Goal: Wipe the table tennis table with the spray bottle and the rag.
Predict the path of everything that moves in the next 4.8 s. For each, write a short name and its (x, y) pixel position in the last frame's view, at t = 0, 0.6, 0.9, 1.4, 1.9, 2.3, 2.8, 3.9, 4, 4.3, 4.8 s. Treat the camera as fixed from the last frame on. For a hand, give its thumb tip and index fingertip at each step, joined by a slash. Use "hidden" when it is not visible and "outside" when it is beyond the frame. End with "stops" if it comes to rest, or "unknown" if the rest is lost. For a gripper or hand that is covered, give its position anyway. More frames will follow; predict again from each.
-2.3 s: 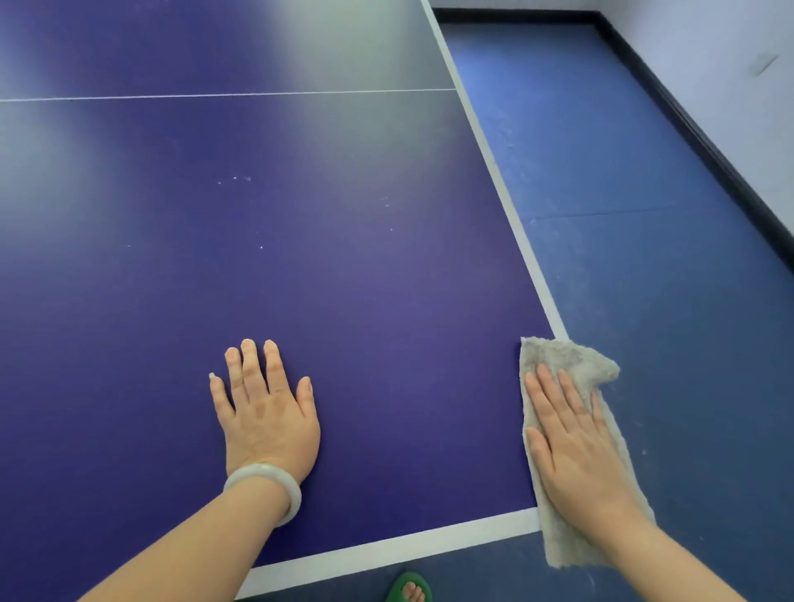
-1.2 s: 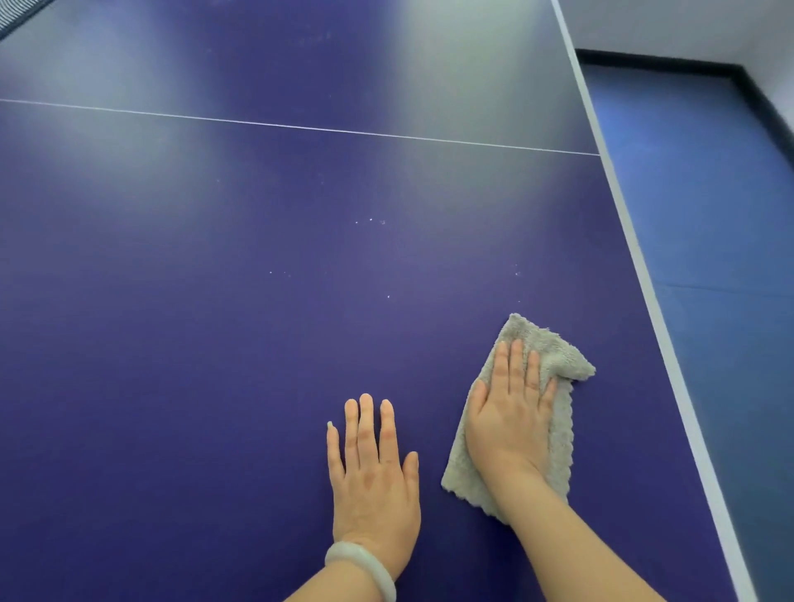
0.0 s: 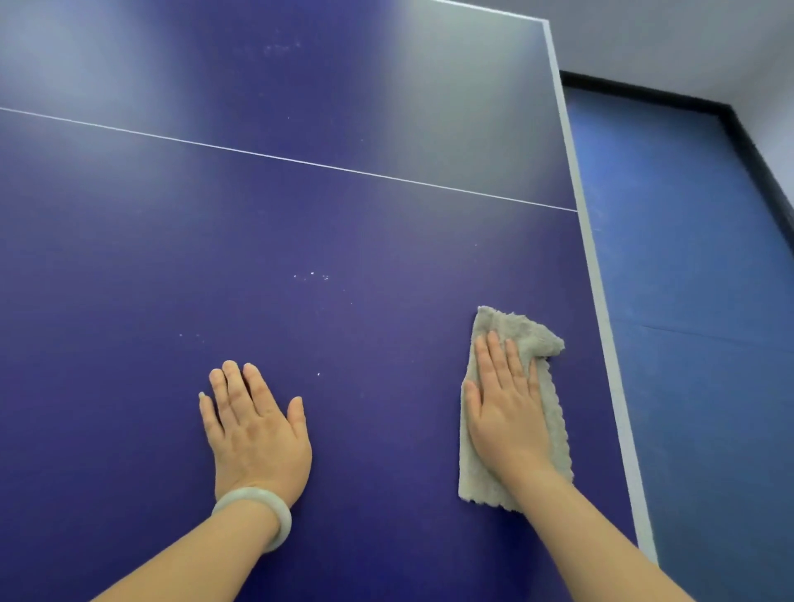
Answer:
gray rag: (511, 410) (537, 363) (554, 266) (550, 319) (518, 365) (542, 422) (521, 408) (430, 494) (392, 475) (384, 457) (375, 433)
left hand: (291, 403)/(242, 374) (290, 402)/(240, 373) (290, 401)/(242, 371) (290, 399)/(242, 371) (292, 399)/(241, 372) (286, 400)/(239, 370) (288, 400)/(239, 371) (291, 398)/(238, 367) (288, 399)/(239, 366) (175, 399)/(141, 357) (100, 341)/(56, 312)
right hand: (479, 381)/(489, 337) (497, 340)/(498, 300) (532, 243)/(542, 218) (516, 304)/(502, 272) (478, 355)/(465, 315) (501, 412)/(482, 370) (489, 379)/(498, 338) (401, 453)/(437, 416) (362, 441)/(396, 403) (352, 424)/(386, 381) (359, 391)/(401, 363)

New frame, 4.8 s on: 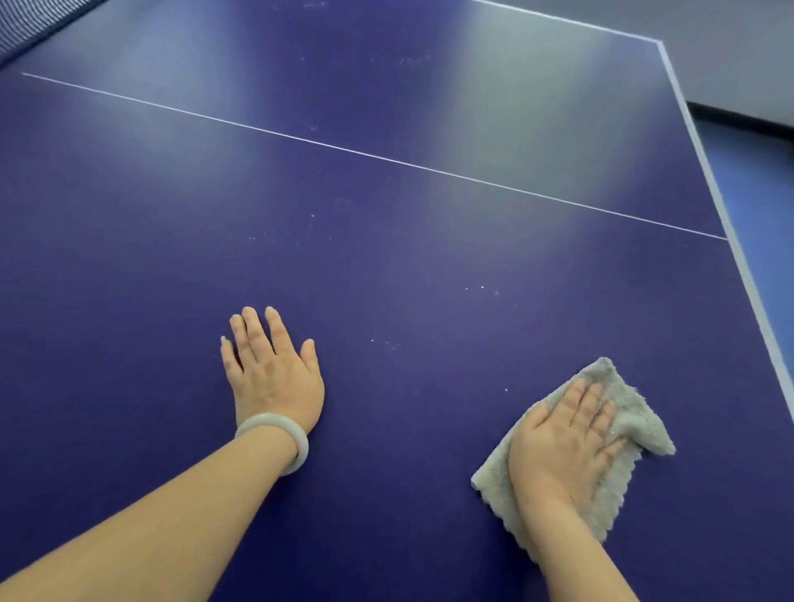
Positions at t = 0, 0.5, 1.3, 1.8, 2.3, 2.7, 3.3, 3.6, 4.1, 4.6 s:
gray rag: (572, 454) (546, 310) (460, 260) (408, 242) (452, 317) (519, 375) (422, 394) (376, 342) (378, 341) (360, 198)
left hand: (303, 342)/(261, 311) (303, 341)/(264, 311) (298, 336)/(263, 313) (301, 337)/(263, 310) (302, 341)/(264, 308) (303, 341)/(262, 309) (302, 341)/(257, 310) (286, 346)/(268, 307) (160, 263)/(128, 232) (159, 265)/(139, 246)
right hand: (554, 411)/(591, 385) (529, 280)/(554, 259) (425, 249)/(419, 217) (375, 239)/(354, 213) (413, 303)/(413, 268) (487, 349)/(508, 319) (391, 365)/(425, 335) (341, 315)/(375, 285) (359, 309)/(387, 277) (332, 174)/(345, 151)

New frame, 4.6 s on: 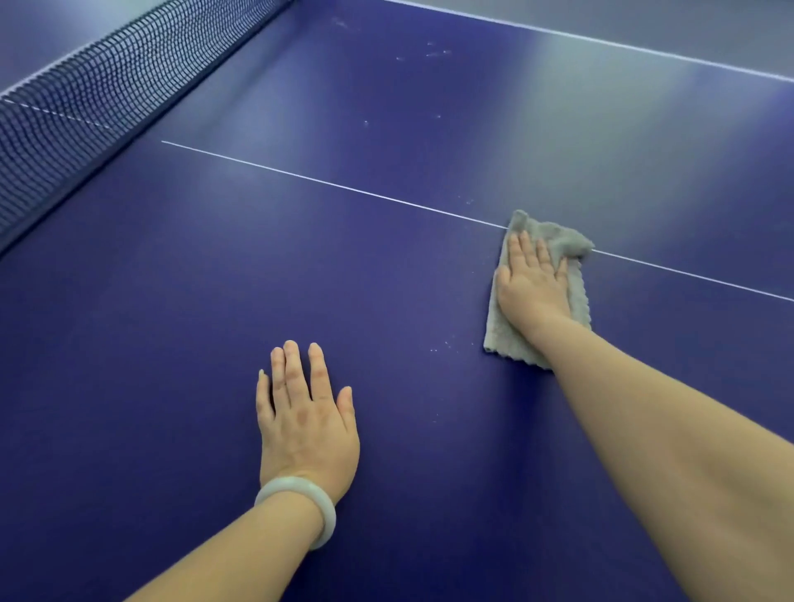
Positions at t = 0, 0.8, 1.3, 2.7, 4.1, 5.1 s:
gray rag: (538, 292) (491, 339) (511, 427) (414, 372) outside outside
left hand: (338, 389)/(304, 356) (341, 385)/(305, 342) (338, 387)/(304, 346) (181, 511)/(155, 447) outside outside
right hand: (508, 264)/(517, 235) (460, 338)/(427, 309) (466, 420)/(439, 376) (381, 348)/(391, 305) (336, 600)/(322, 521) outside

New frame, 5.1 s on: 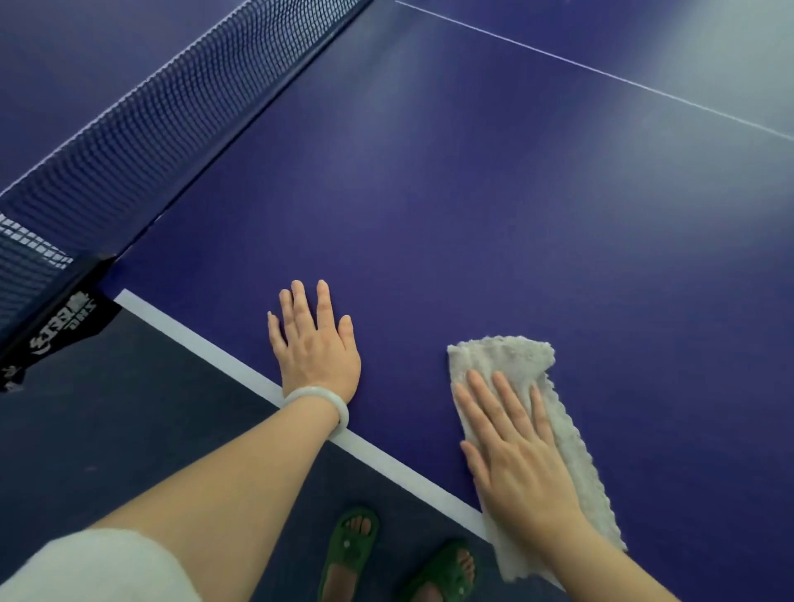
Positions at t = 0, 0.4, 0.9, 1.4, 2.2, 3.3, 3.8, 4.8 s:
gray rag: (527, 449) (504, 439) outside outside outside outside outside outside
left hand: (341, 319)/(313, 284) (347, 320)/(315, 286) (470, 434)/(464, 369) (588, 514)/(546, 419) (609, 533)/(567, 462) outside outside outside
right hand: (471, 438)/(469, 387) (475, 402)/(512, 369) (708, 568)/(763, 558) outside outside outside outside outside

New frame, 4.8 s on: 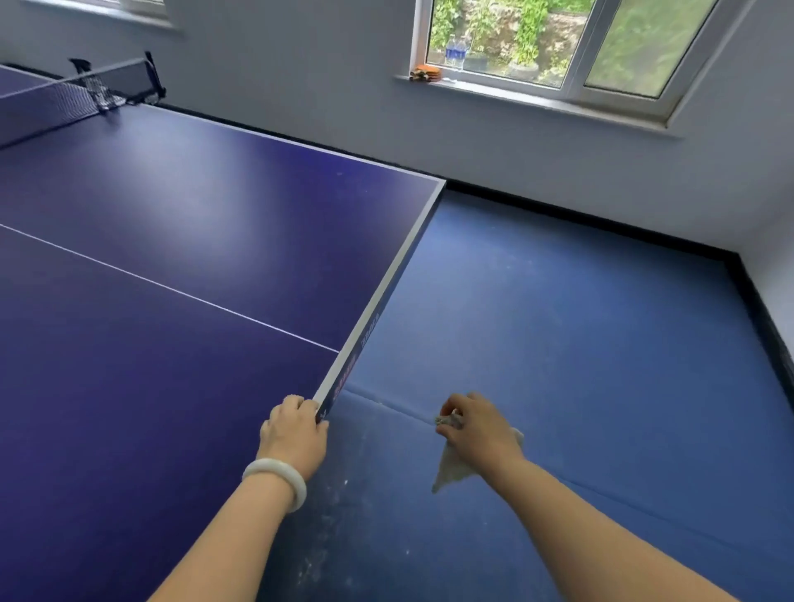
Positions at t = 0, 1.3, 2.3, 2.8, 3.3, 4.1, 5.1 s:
gray rag: (462, 454) (309, 319) (311, 321) (301, 330) (301, 321) (315, 294) (308, 256)
left hand: (323, 416)/(315, 405) (254, 367)/(217, 373) (256, 373)/(223, 377) (252, 372)/(220, 376) (253, 373)/(220, 376) (254, 354)/(226, 365) (265, 314)/(234, 326)
right hand: (441, 421)/(443, 415) (301, 331)/(279, 327) (306, 341)/(281, 330) (293, 353)/(274, 336) (291, 341)/(276, 327) (288, 300)/(274, 285) (288, 262)/(272, 251)

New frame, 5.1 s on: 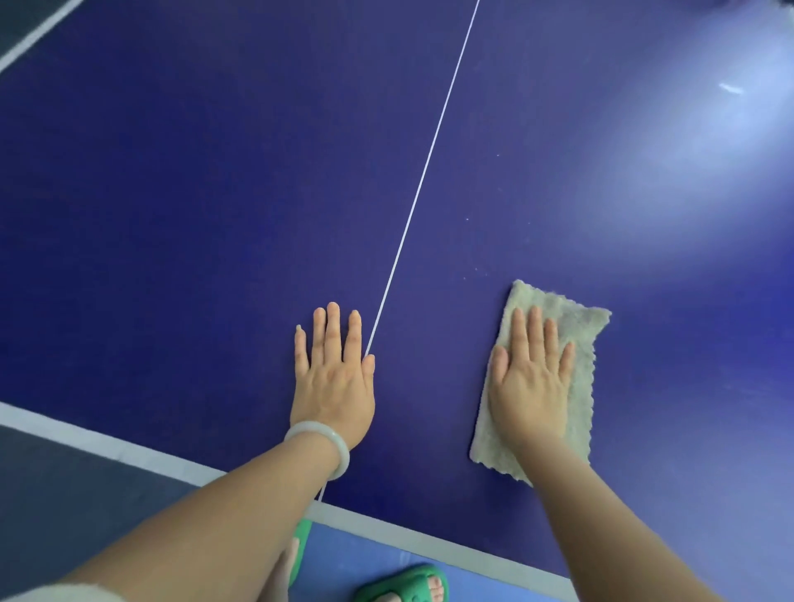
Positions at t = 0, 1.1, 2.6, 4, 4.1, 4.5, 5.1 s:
gray rag: (537, 381) (517, 356) (580, 508) (688, 378) (721, 393) (652, 432) (702, 509)
left hand: (367, 354)/(350, 312) (364, 355)/(346, 315) (500, 415)/(476, 367) (502, 411)/(467, 372) (504, 411)/(469, 372) (503, 409)/(469, 371) (501, 409)/(476, 375)
right hand: (508, 349)/(526, 314) (480, 330)/(488, 290) (538, 466)/(554, 418) (653, 349)/(656, 311) (696, 362)/(715, 331) (608, 411)/(600, 365) (651, 467)/(659, 418)

